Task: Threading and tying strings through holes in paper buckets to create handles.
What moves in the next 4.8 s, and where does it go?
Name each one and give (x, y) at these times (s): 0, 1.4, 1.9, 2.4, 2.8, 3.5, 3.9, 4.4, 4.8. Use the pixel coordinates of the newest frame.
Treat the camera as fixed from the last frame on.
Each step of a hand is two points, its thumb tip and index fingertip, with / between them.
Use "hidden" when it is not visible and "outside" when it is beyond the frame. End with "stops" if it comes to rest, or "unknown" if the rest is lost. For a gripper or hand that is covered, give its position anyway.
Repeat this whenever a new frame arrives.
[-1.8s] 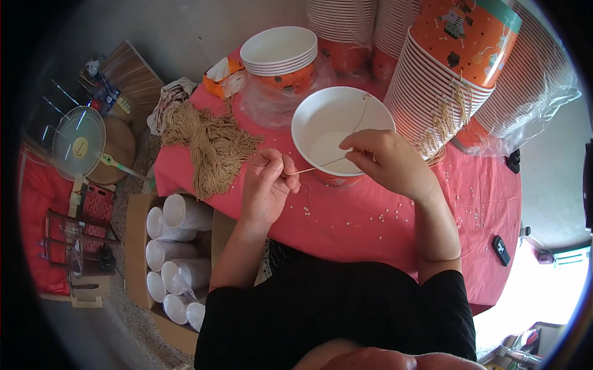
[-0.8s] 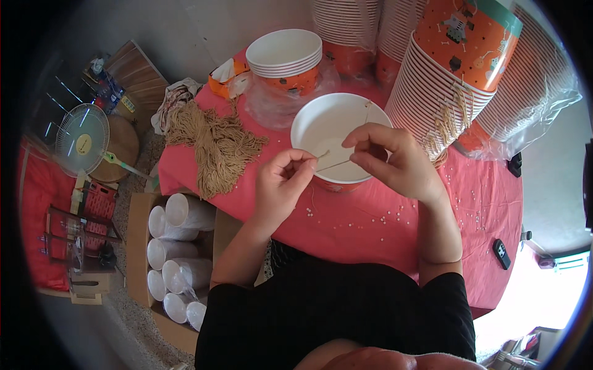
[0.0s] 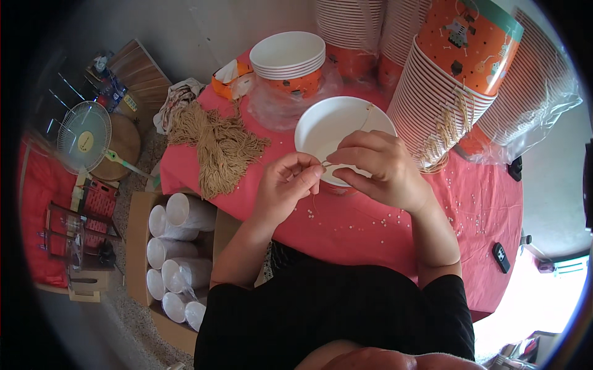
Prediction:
piece of tan twine: (328, 164) (325, 175) (327, 181) (332, 187) (324, 180) (319, 172) (324, 168) (330, 164) (332, 167)
left hand: (318, 169)/(321, 168) (320, 180)/(321, 174) (322, 181)/(319, 175) (321, 182)/(319, 176) (310, 176)/(311, 173) (311, 175)/(316, 168) (317, 173)/(317, 164) (317, 177)/(316, 171) (320, 167)/(317, 159)
right hand: (342, 174)/(338, 162) (332, 178)/(336, 172) (333, 178)/(331, 173) (330, 182)/(334, 184) (329, 180)/(330, 171) (332, 177)/(332, 169) (338, 177)/(340, 167) (349, 165)/(346, 155) (350, 172)/(346, 159)

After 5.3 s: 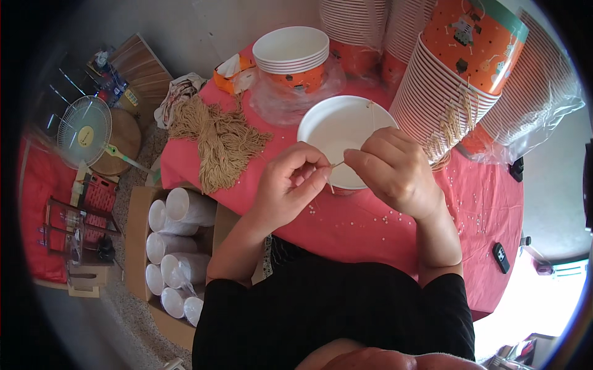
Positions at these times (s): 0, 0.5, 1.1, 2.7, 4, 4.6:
orange Halloween paper bucket with string: (348, 140) (348, 140) (352, 143) hidden (478, 38) (475, 36)
piece of tan twine: (338, 165) (370, 148) (376, 147) hidden hidden hidden
left hand: (325, 171)/(323, 165) (326, 185)/(326, 178) (315, 175)/(317, 160) (320, 137)/(321, 134) (319, 144)/(320, 138) (320, 142)/(321, 139)
right hand: (360, 169)/(354, 156) (404, 128)/(407, 121) (410, 124)/(411, 119) unknown

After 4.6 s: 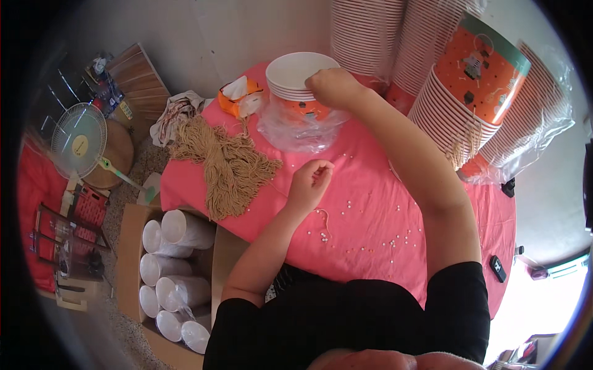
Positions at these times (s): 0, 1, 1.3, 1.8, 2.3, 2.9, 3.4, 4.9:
orange Halloween paper bucket: (302, 80) (301, 76) (300, 50) (333, 145) (343, 163) (308, 183) (353, 166) (386, 156)
left hand: (331, 170)/(331, 167) (336, 174)/(336, 170) (329, 166)/(328, 160) (265, 146)/(288, 134) (307, 183)/(309, 145) (285, 150)/(317, 138) (276, 143)/(290, 137) (321, 216)/(320, 212)
right hand: (321, 90)/(318, 89) (315, 85)/(315, 81) (328, 49)/(327, 40) (394, 117)/(390, 105) (378, 168)/(373, 155) (394, 153)/(386, 129) (377, 170)/(378, 163) (499, 150)/(499, 146)

